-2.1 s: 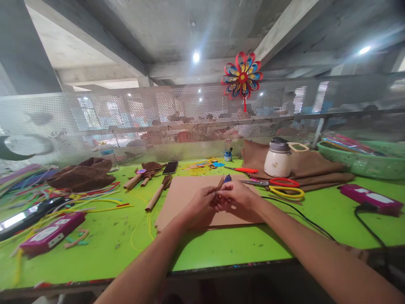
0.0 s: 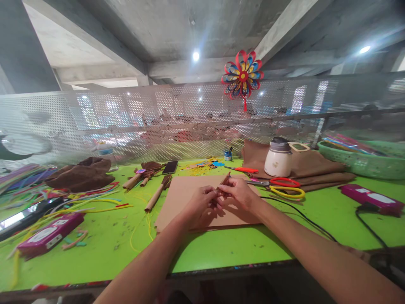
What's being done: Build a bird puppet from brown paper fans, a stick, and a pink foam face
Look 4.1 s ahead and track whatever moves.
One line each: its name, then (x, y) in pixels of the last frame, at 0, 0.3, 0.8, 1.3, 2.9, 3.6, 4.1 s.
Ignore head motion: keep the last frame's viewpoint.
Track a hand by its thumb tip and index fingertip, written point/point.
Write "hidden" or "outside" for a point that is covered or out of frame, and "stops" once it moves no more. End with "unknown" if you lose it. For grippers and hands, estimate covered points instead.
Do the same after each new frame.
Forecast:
small pleated brown paper fan: (225, 181) (224, 181) (220, 184) (214, 197) (219, 187) (133, 154) (108, 173)
brown paper stick with fan tail and yellow string: (157, 194) (157, 194) (157, 194) (157, 194) (157, 194) (152, 193) (148, 192)
right hand: (218, 188)/(221, 190) (216, 189)/(220, 192) (216, 190)/(217, 193) (214, 198)/(211, 204) (222, 181)/(222, 188) (182, 195)/(184, 199) (149, 201)/(156, 198)

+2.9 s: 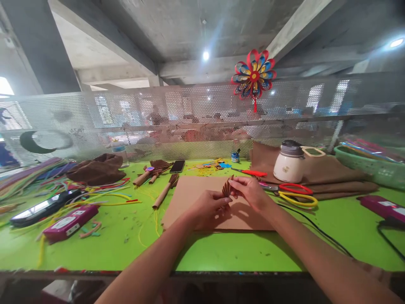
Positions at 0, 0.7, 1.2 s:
small pleated brown paper fan: (226, 189) (145, 153) (122, 169)
brown paper stick with fan tail and yellow string: (165, 193) (160, 191) (157, 189)
left hand: (234, 200)/(233, 206) (163, 156)/(165, 158) (136, 171)/(138, 173)
right hand: (229, 183)/(230, 190) (189, 194)/(191, 198) (158, 197)/(164, 195)

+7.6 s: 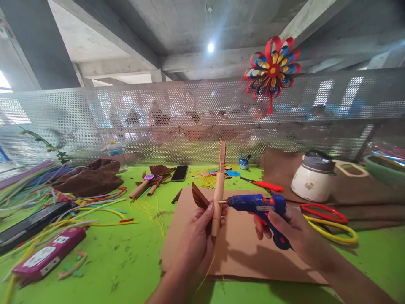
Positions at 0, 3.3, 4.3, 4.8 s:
blue hot glue gun: (261, 209) (259, 211) (261, 210) (254, 199)
right hand: (267, 213)/(263, 232) (263, 216)/(253, 229) (267, 214)/(254, 226) (254, 206)/(251, 198)

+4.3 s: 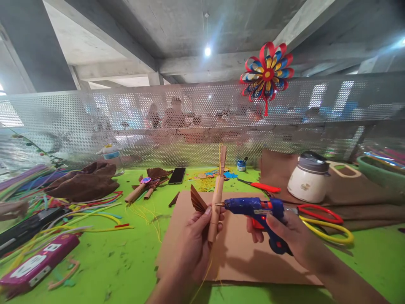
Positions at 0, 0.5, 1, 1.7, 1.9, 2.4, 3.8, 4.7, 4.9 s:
brown paper stick with fan tail and yellow string: (213, 193) (211, 192) (218, 192) (227, 191) (231, 190) (233, 201) (237, 197) stops
blue hot glue gun: (257, 212) (251, 201) (250, 205) (247, 213) stops
right hand: (263, 216)/(251, 229) (251, 208)/(248, 200) unknown

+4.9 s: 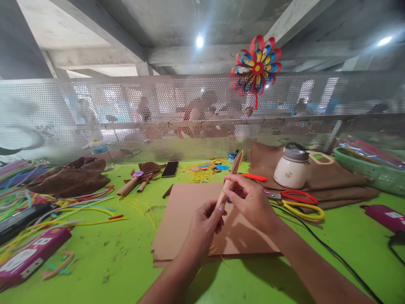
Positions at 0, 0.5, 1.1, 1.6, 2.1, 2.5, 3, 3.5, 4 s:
small pleated brown paper fan: hidden hidden hidden (222, 192) (221, 188) (215, 187) (214, 187) (213, 187) (215, 192)
left hand: (226, 204)/(226, 213) (227, 204)/(227, 215) (227, 205)/(228, 210) (225, 208)/(224, 209) (221, 208)/(221, 209) (213, 206)/(216, 206) unknown
right hand: (227, 191)/(222, 181) (226, 191)/(222, 181) (224, 190)/(222, 179) (242, 178)/(237, 174) (242, 179)/(237, 178) (241, 178)/(237, 178) (227, 190)/(221, 194) (226, 190)/(228, 196) (226, 194)/(226, 197)

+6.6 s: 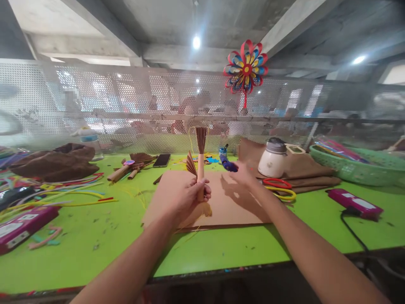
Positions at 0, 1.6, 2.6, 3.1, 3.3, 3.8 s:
small pleated brown paper fan: (191, 165) (194, 164) (199, 159) (191, 158) stops
brown paper stick with fan tail and yellow string: (201, 166) (203, 165) (208, 162) (201, 160) (197, 160) (198, 157)
left hand: (208, 180)/(207, 184) (207, 181)/(210, 180) (211, 183)/(215, 180) (205, 179)/(208, 177) (203, 177)/(202, 184) (201, 177)/(205, 173)

